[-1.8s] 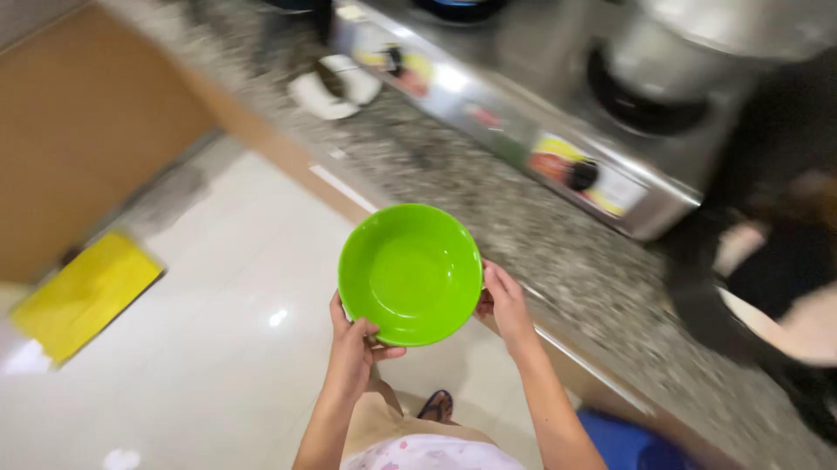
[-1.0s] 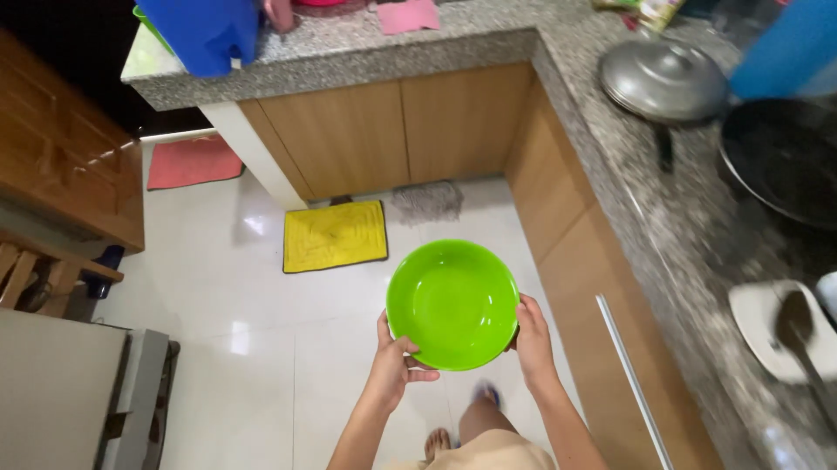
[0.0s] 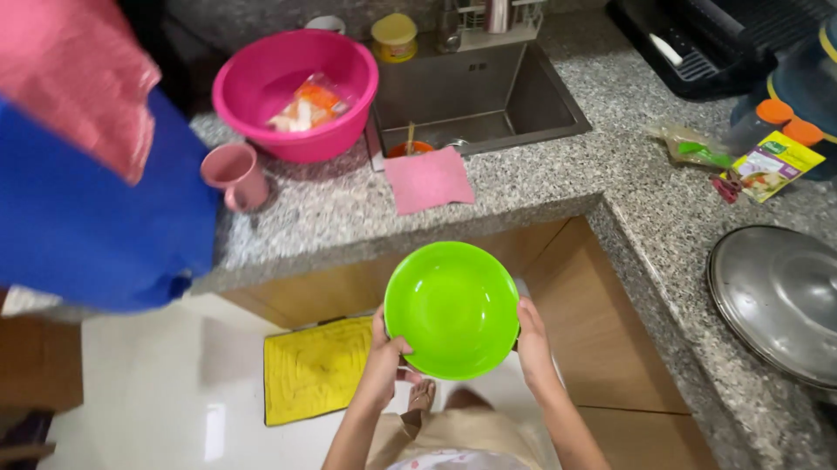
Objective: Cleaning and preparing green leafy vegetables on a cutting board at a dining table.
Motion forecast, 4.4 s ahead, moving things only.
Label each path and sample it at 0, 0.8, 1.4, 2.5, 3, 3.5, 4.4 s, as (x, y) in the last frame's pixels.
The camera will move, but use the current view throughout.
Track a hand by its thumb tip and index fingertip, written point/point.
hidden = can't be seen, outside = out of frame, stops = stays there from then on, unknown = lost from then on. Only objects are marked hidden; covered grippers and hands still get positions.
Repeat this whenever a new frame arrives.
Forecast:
green plastic bowl: (451, 311) (549, 328) outside outside outside outside outside
left hand: (405, 342)/(393, 302) (496, 315)/(503, 281) outside outside outside outside outside
right hand: (522, 305)/(505, 298) (614, 374)/(596, 363) outside outside unknown

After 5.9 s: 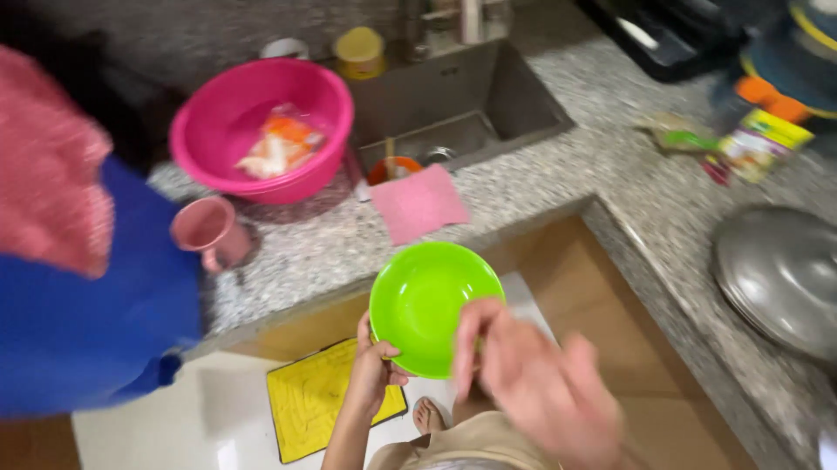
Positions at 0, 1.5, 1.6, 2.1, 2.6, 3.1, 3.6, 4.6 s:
green plastic bowl: (434, 308) outside outside hidden hidden hidden hidden hidden
left hand: (392, 347)/(375, 308) outside outside outside unknown
right hand: (551, 318)/(496, 305) outside outside unknown

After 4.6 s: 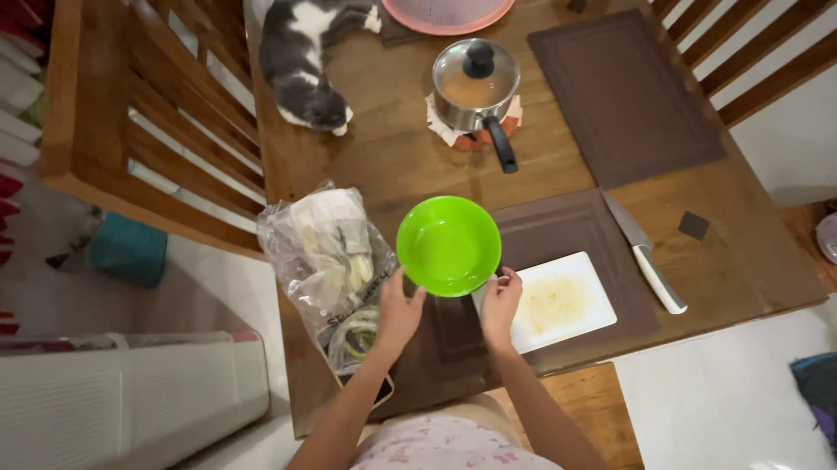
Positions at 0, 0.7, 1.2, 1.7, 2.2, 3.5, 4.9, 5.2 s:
green plastic bowl: (449, 245) (430, 255) stops
clear plastic bag with white-wrapped vegetables: (335, 251) (336, 254) (339, 251) (344, 263) stops
left hand: (417, 286)/(401, 266) (330, 327)/(327, 324) (335, 311)/(324, 305) (325, 305)/(308, 304) (344, 288)/(338, 276) (343, 288)/(343, 280) (354, 288)/(350, 281) (361, 283)/(359, 280)
right hand: (491, 277)/(495, 269) (353, 308)/(361, 300) (367, 294)/(369, 290) (368, 282)/(365, 283) (359, 275)/(361, 274) (350, 292)/(345, 281) (365, 292)/(362, 282) (366, 295)/(364, 284)

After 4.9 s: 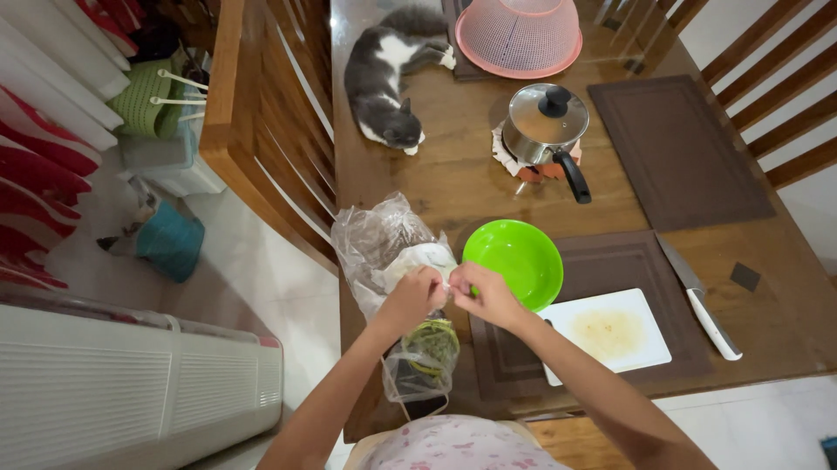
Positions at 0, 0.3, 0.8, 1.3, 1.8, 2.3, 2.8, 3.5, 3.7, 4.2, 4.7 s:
clear plastic bag with white-wrapped vegetables: (421, 272) (419, 270) (418, 272) (418, 274) (416, 278) (396, 251) (409, 271) (411, 272) (413, 273) (403, 276) (403, 272)
left hand: (441, 290)/(436, 283) (445, 286)/(441, 284) (437, 290)/(433, 287) (439, 298)/(439, 292) (391, 284)/(399, 294) (341, 272)/(400, 263) (424, 294)/(379, 274) (416, 317)/(432, 299) (417, 340)/(439, 326) (416, 328)/(430, 279) (420, 338)/(424, 271)
right hand: (454, 294)/(453, 283) (455, 297)/(455, 286) (453, 296)/(454, 286) (459, 284)/(454, 278) (449, 278)/(444, 262) (434, 242)/(436, 227) (445, 318)/(441, 298) (473, 311)/(474, 299) (482, 298)/(482, 295) (445, 319)/(440, 309) (431, 306)/(436, 298)

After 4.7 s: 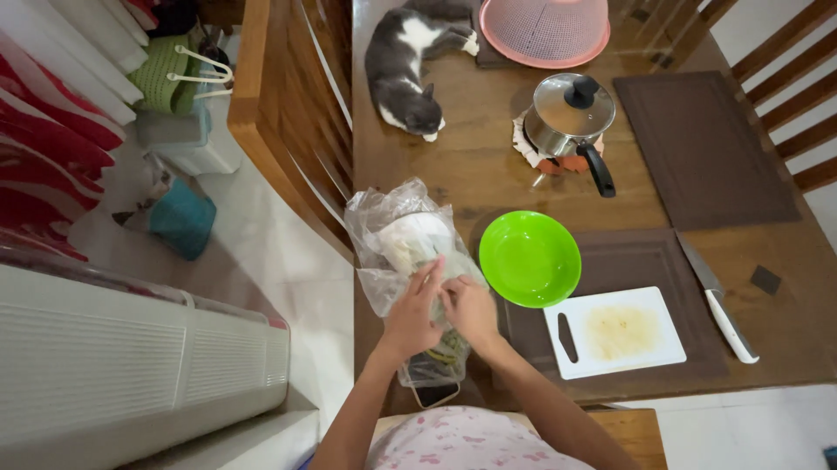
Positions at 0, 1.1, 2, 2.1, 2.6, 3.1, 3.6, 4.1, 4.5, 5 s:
clear plastic bag with white-wrapped vegetables: (417, 257) (420, 260) (423, 256) (423, 255) (426, 253) (428, 265) (437, 262) (438, 262) (440, 266) (435, 271)
bunch of green leafy vegetables: hidden hidden hidden hidden hidden (471, 289) (481, 288) (487, 285) (490, 289) (483, 291)
left hand: (433, 323)/(441, 257) (393, 267)/(391, 272) (407, 264)/(412, 273) (407, 263)/(413, 274) (388, 236)/(386, 246) (366, 241)/(364, 244) (372, 231)/(357, 229) (392, 256)/(392, 250) (390, 256)/(387, 253) (396, 253)/(400, 241)
right hand: (443, 293)/(448, 285) (439, 284)/(450, 274) (438, 288)/(443, 265) (438, 284)/(447, 261) (452, 273)/(463, 276) (470, 300)/(475, 288) (498, 279)/(492, 280) (507, 272)/(499, 285) (510, 275)/(505, 288) (502, 284)/(497, 287)

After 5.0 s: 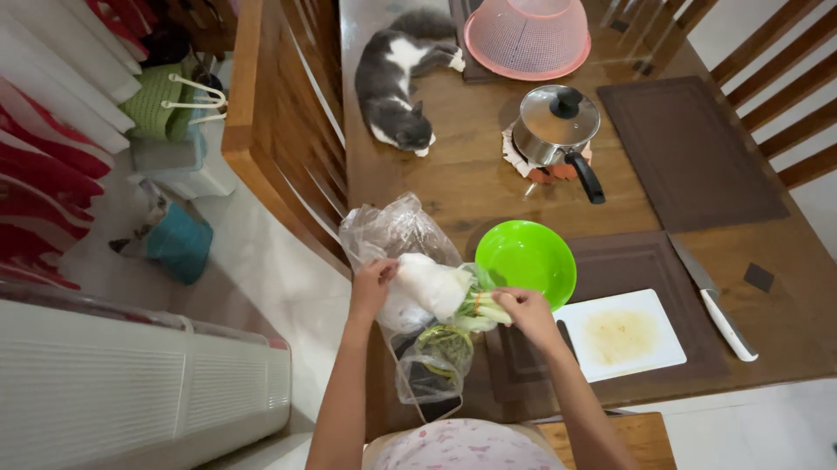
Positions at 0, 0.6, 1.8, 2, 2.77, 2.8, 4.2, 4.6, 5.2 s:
bunch of green leafy vegetables: (479, 304) (504, 307) (608, 320) (599, 324) (609, 325) stops
bunch of green leafy vegetables: hidden hidden (473, 301) (473, 301) (473, 301) (473, 301) (446, 304) (450, 291) (439, 282)
left hand: (391, 270)/(395, 258) (387, 261)/(383, 251) (575, 348)/(584, 330) (574, 352)/(580, 337) (526, 326)/(532, 312) (517, 320)/(524, 307) (425, 309)/(434, 290) (432, 308)/(433, 290) (457, 337)/(459, 329)
right hand: (497, 296)/(493, 300) (541, 307)/(536, 303) (640, 362)/(615, 354) (620, 361)/(593, 354) (562, 325)/(565, 315) (547, 323)/(549, 312) (466, 318)/(468, 291) (450, 306)/(468, 274) (449, 279)/(463, 276)

